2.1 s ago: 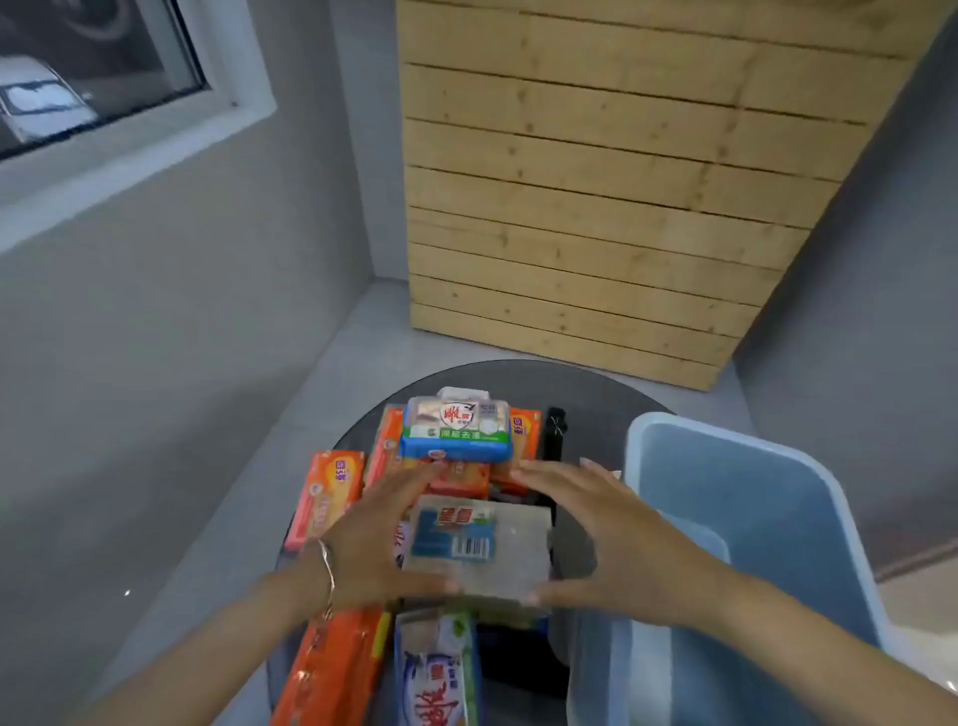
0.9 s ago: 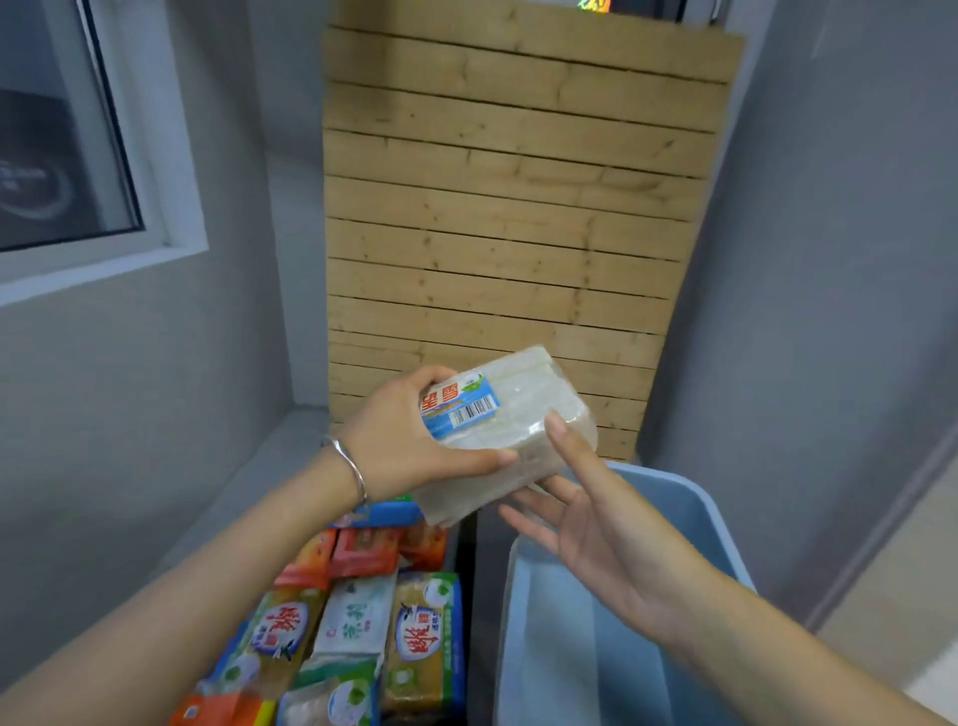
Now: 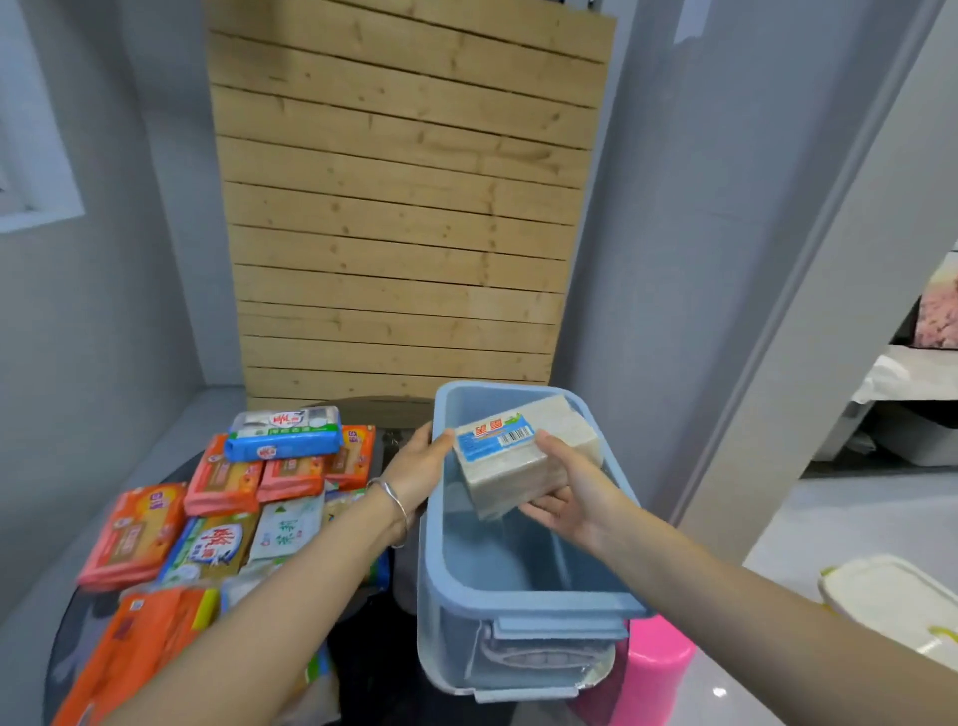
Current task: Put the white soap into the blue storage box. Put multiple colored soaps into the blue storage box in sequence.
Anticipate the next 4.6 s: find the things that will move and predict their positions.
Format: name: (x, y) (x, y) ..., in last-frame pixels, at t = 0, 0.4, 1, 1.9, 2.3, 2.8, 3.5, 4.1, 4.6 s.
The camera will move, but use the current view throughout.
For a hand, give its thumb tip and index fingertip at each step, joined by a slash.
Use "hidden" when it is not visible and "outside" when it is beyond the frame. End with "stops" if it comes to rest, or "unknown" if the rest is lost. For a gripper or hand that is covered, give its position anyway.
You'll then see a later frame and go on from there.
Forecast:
white soap block with blue label: (524, 454) (501, 486) (491, 493) stops
large yellow soap in clear wrapper with green stripe: (292, 651) (292, 651) (292, 651) (292, 651) (275, 650) (286, 492) (513, 493) (477, 548) (472, 539)
left hand: (453, 425)/(461, 419) (457, 455)/(453, 420) (449, 453)/(446, 416) (202, 646)/(215, 537) (187, 701)/(225, 581) (230, 512)/(234, 439) (447, 426)/(416, 393) (444, 452)/(451, 442) (442, 451)/(455, 455)
right hand: (529, 437)/(530, 447) (500, 467)/(497, 481) (472, 489)/(463, 542) (262, 561)/(255, 569) (250, 619)/(244, 625) (246, 510)/(272, 466) (504, 488)/(497, 494) (469, 540)/(462, 549) (457, 532)/(459, 536)

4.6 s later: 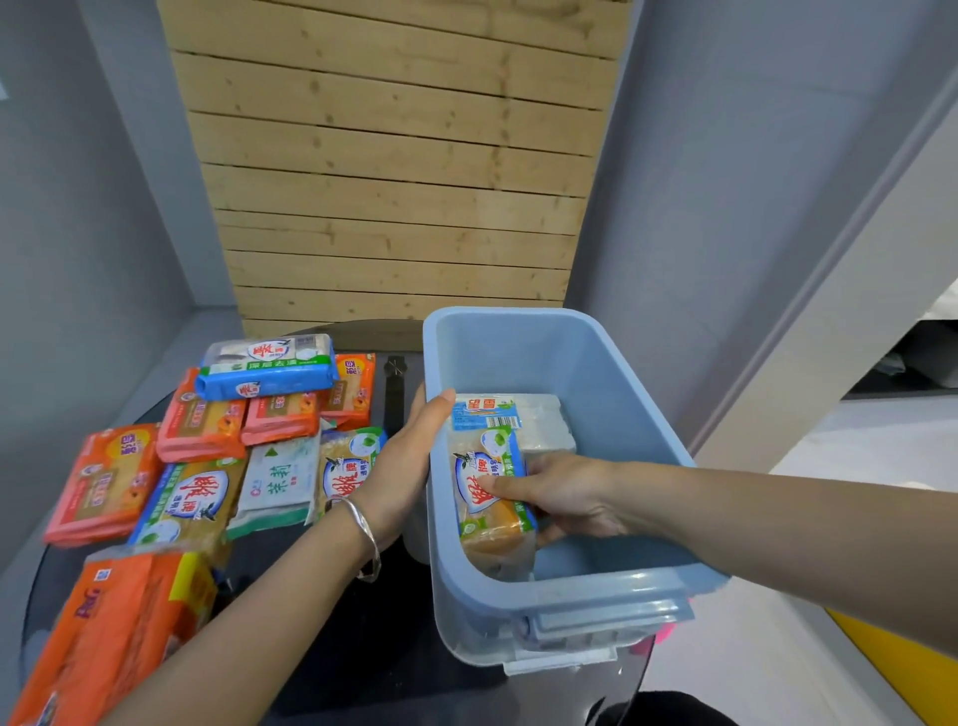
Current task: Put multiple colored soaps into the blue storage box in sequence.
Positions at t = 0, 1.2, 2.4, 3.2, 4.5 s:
orange Tide soap pack: (117, 636) (125, 663) (567, 308) (586, 412) (571, 511)
left hand: (455, 393)/(470, 395) (76, 628)/(98, 611) (581, 247)/(522, 255) (586, 356)/(565, 374) (554, 449)/(541, 445)
right hand: (474, 483)/(476, 488) (85, 662)/(144, 639) (591, 293)/(548, 325) (642, 313)/(615, 332) (610, 366)/(599, 352)

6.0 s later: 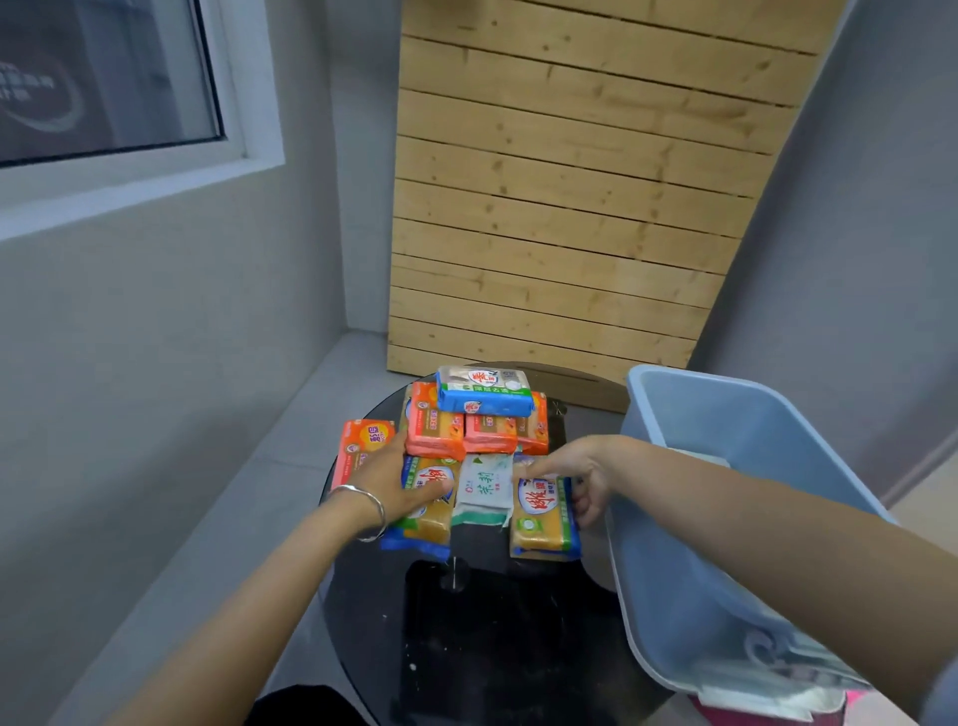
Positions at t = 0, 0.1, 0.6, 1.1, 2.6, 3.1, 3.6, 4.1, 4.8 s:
yellow soap in blue-edged wrapper: (543, 512) (537, 512) (539, 508) (559, 392) (677, 442) (673, 440) (668, 457) (684, 457) (684, 457)
left hand: (454, 480)/(435, 435) (454, 485)/(434, 438) (465, 469)/(421, 411) (501, 401)/(483, 375) (669, 419)/(642, 379) (669, 420)/(644, 378) (667, 420)/(637, 376) (567, 401)/(553, 370) (415, 505)/(406, 515)
right hand: (512, 486)/(543, 493) (513, 490)/(542, 494) (518, 484)/(535, 481) (557, 369)/(556, 376) (677, 412)/(663, 429) (677, 410)/(671, 415) (659, 435)/(658, 454) (677, 377)/(674, 381) (440, 504)/(446, 508)

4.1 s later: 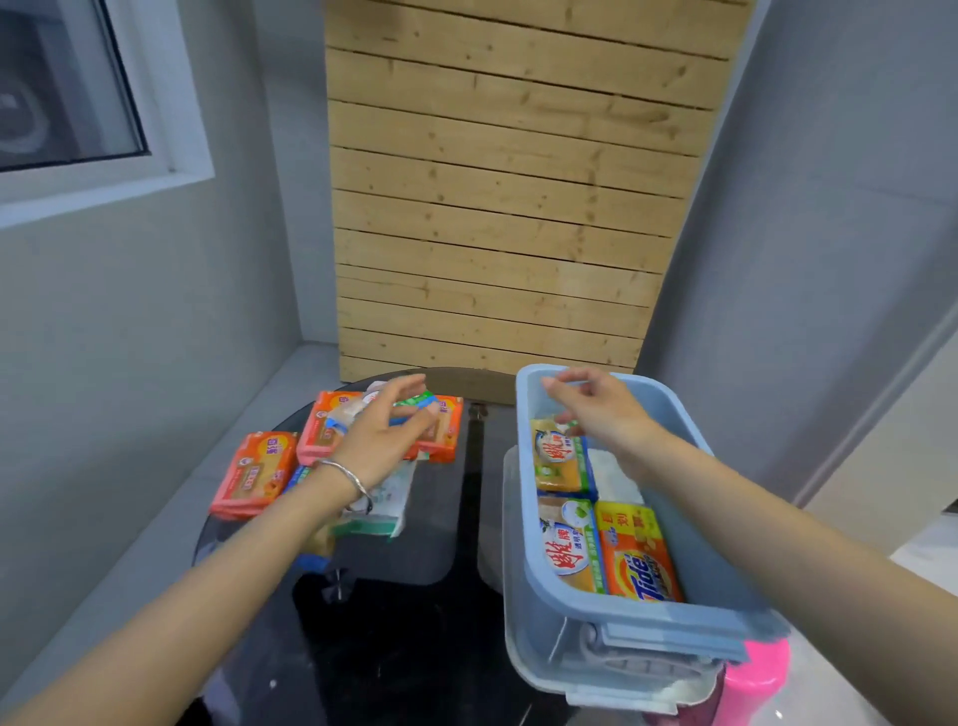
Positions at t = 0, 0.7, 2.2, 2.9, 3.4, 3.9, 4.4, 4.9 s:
yellow soap in blue-edged wrapper: (311, 524) (312, 525) (624, 442) (620, 457) (621, 462) (623, 473) stops
pale soap in blue and green wrapper: (386, 407) (386, 407) (386, 407) (386, 407) (386, 407) (386, 407) (379, 413) (403, 426)
left hand: (435, 405)/(429, 374) (293, 519)/(290, 529) (617, 415)/(602, 397) (610, 435)/(589, 420) (592, 449)/(599, 431) (512, 402)/(520, 371) (341, 429)/(337, 428) (345, 430)/(347, 422)
right hand: (542, 375)/(548, 379) (315, 516)/(331, 520) (620, 422)/(635, 397) (618, 438)/(617, 408) (622, 471)/(611, 469) (587, 428)/(572, 411) (378, 417)/(409, 418) (390, 418)/(395, 426)

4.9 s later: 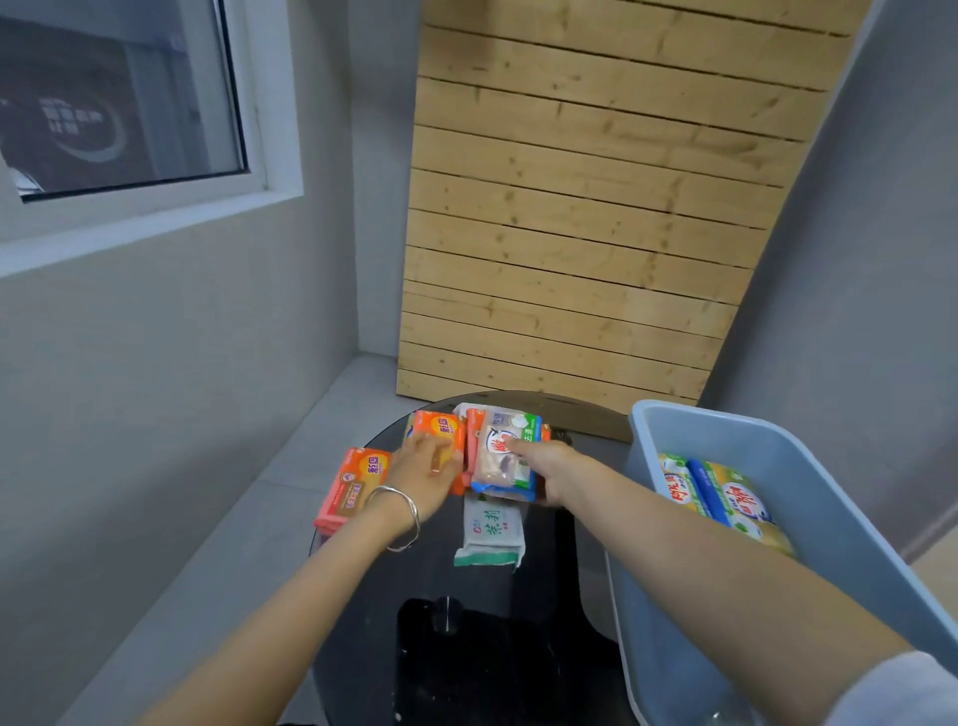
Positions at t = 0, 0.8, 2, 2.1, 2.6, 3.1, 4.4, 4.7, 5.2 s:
pale soap in blue and green wrapper: (506, 452) (620, 382) (685, 472) stops
orange wrapped soap bar: (436, 446) (495, 415) (705, 426) (752, 435) (773, 483) (752, 490) stops
orange wrapped soap bar: (474, 445) (474, 445) (474, 445) (474, 445) (474, 445) (474, 445) (498, 441) (452, 406) (403, 425)
left hand: (456, 453)/(452, 444) (492, 408)/(488, 423) (715, 426)/(698, 439) (755, 433)/(727, 435) (786, 496)/(740, 456) (776, 538)/(734, 465) (509, 442)/(482, 452) (450, 397)/(438, 408) (395, 412)/(377, 430)
right hand: (500, 445)/(501, 452) (619, 369)/(611, 381) (792, 389)/(763, 410) (791, 415)/(772, 401) (779, 531)/(778, 440) (752, 531)/(750, 477) (515, 418)/(535, 451) (498, 442)/(541, 446) (440, 432)/(452, 455)

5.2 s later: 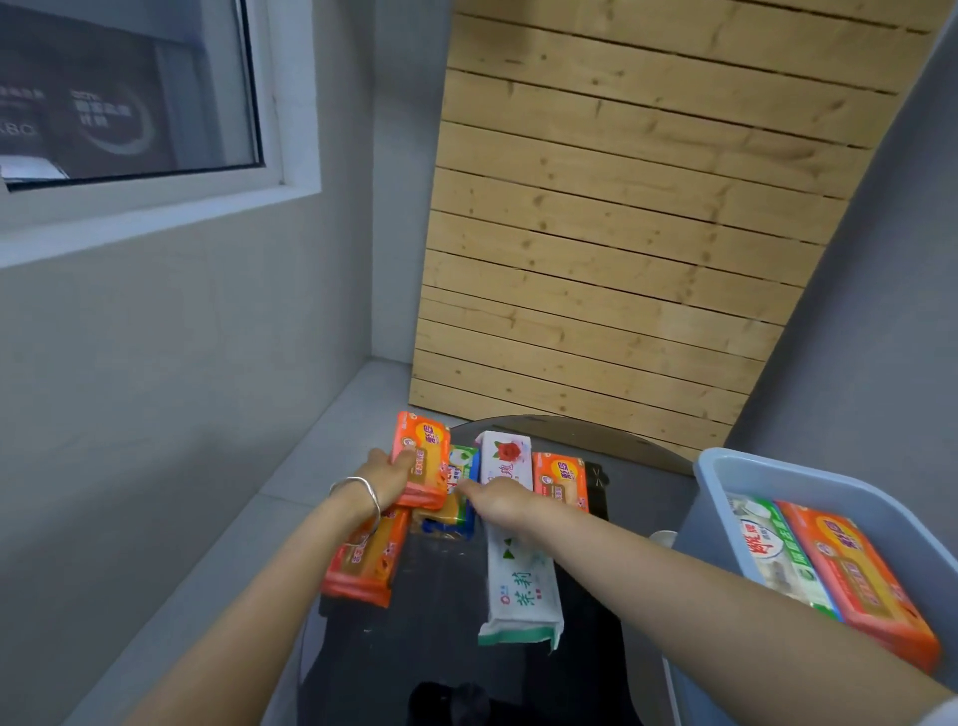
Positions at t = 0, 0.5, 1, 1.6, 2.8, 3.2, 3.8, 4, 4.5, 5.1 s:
orange wrapped soap bar: (421, 460) (444, 398) (697, 448) (737, 586) outside outside outside outside hidden hidden
yellow soap in blue-edged wrapper: (451, 491) (485, 415) (796, 481) (848, 725) outside outside outside outside hidden hidden
left hand: (412, 445)/(390, 462) (437, 390)/(426, 406) (658, 430)/(682, 445) (708, 559)/(692, 549) outside/(939, 674) (939, 720)/(909, 659) (631, 482)/(624, 467) (528, 481)/(512, 458) (512, 476)/(501, 484) (506, 471)/(497, 477)
right hand: (464, 472)/(476, 496) (476, 425)/(478, 447) (798, 469)/(755, 462) (836, 717)/(800, 698) outside/(947, 554) outside/(949, 553) (784, 483)/(764, 470) (617, 455)/(614, 451) (544, 472)/(571, 487) (536, 468)/(561, 470)

